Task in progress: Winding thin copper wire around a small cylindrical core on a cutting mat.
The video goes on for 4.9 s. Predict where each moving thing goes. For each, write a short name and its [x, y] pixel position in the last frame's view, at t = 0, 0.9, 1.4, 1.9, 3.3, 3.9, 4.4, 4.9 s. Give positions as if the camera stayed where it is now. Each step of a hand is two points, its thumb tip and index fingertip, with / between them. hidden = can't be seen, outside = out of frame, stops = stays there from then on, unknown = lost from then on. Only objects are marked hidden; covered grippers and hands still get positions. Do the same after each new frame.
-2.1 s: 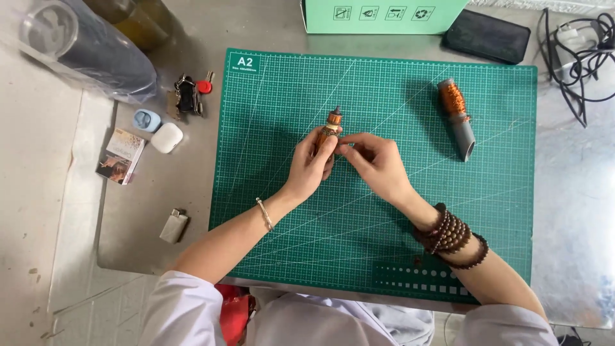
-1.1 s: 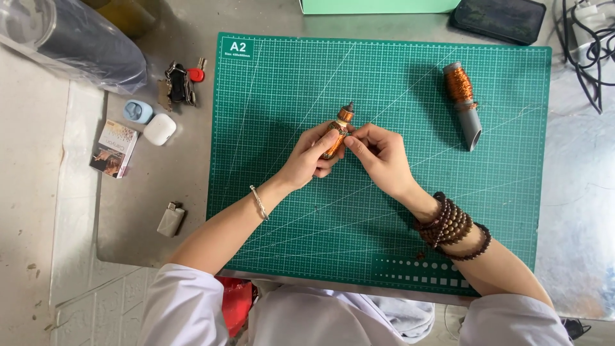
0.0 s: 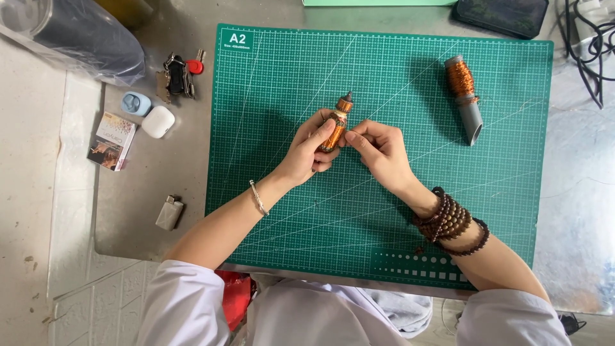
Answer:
left hand: [333, 120]/[342, 123] [334, 131]/[342, 126] [331, 130]/[351, 114] [332, 131]/[350, 117] [328, 129]/[350, 120] [328, 129]/[352, 121] [330, 121]/[352, 114] [332, 128]/[349, 118]

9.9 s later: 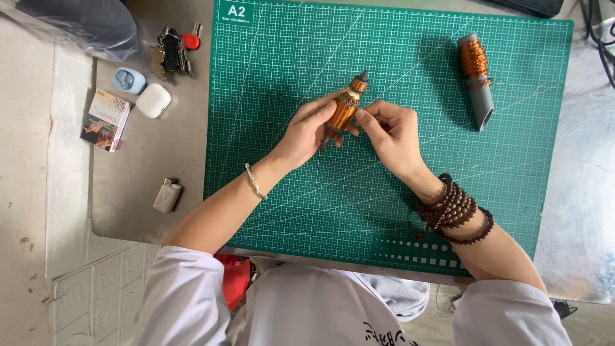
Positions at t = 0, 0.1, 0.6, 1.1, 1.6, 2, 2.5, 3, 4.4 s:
left hand: [336, 106]/[353, 90] [334, 105]/[355, 91] [337, 114]/[355, 103] [335, 115]/[354, 104] [340, 113]/[358, 104] [343, 111]/[352, 94] [333, 111]/[353, 99] stops
right hand: [358, 111]/[352, 122] [357, 112]/[352, 124] [351, 118]/[347, 129] [350, 119]/[347, 130] [352, 119]/[347, 130] [353, 115]/[348, 128] [349, 118]/[344, 131] [347, 120]/[344, 133] [360, 124]/[355, 124]

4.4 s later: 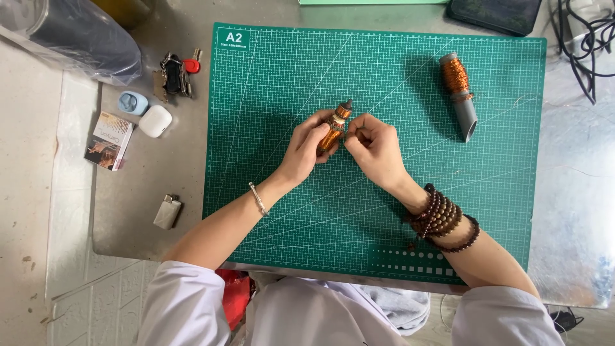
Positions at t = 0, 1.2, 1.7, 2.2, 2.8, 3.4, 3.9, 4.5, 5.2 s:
copper-wound motor armature: [333, 129] [324, 123] [302, 104] [260, 82] [288, 96] [322, 117] [321, 121] [320, 124] [317, 129]
left hand: [323, 127]/[342, 118] [316, 119]/[337, 110] [291, 100]/[312, 87] [251, 79]/[271, 65] [280, 91]/[296, 78] [316, 116]/[330, 103] [314, 126]/[332, 109] [316, 129]/[332, 115] [311, 131]/[331, 123]
right hand: [351, 138]/[346, 138] [370, 124]/[364, 126] [380, 115]/[374, 117] [387, 111]/[381, 111] [364, 124]/[366, 89] [339, 124]/[338, 128] [340, 123]/[339, 129] [336, 127]/[335, 133] [334, 130]/[332, 135]

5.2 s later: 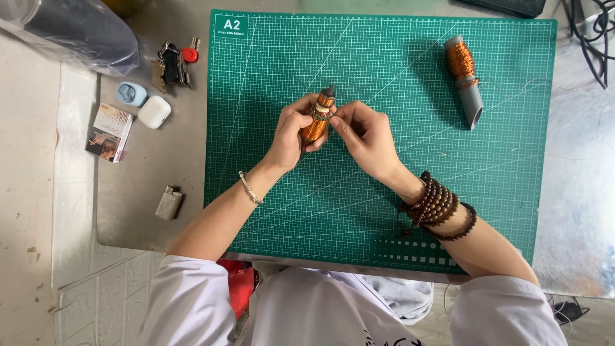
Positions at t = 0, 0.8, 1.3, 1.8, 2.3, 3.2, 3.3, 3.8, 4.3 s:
copper-wound motor armature: [318, 118] [317, 119] [318, 119] [318, 118] [318, 118] [327, 108] [326, 107] [323, 105] [326, 110]
left hand: [312, 120]/[332, 112] [313, 120]/[333, 114] [312, 122]/[334, 112] [313, 123]/[334, 112] [313, 124]/[333, 114] [321, 107]/[338, 98] [326, 110]/[340, 99] [323, 105]/[336, 91] [320, 108]/[341, 97]

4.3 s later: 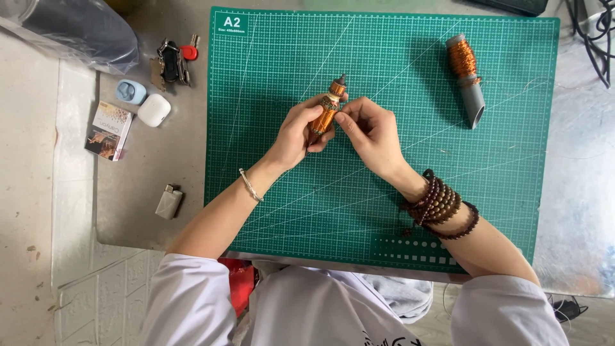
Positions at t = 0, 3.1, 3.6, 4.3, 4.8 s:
copper-wound motor armature: [328, 109] [330, 113] [324, 105] [330, 112] [345, 123]
left hand: [322, 107]/[342, 96] [336, 117]/[343, 118] [330, 112]/[333, 97] [335, 116]/[344, 98] [345, 123]/[355, 108]
right hand: [340, 114]/[340, 120] [520, 287]/[478, 208] [334, 123]/[334, 110] [344, 118]/[343, 124] [358, 128]/[359, 133]

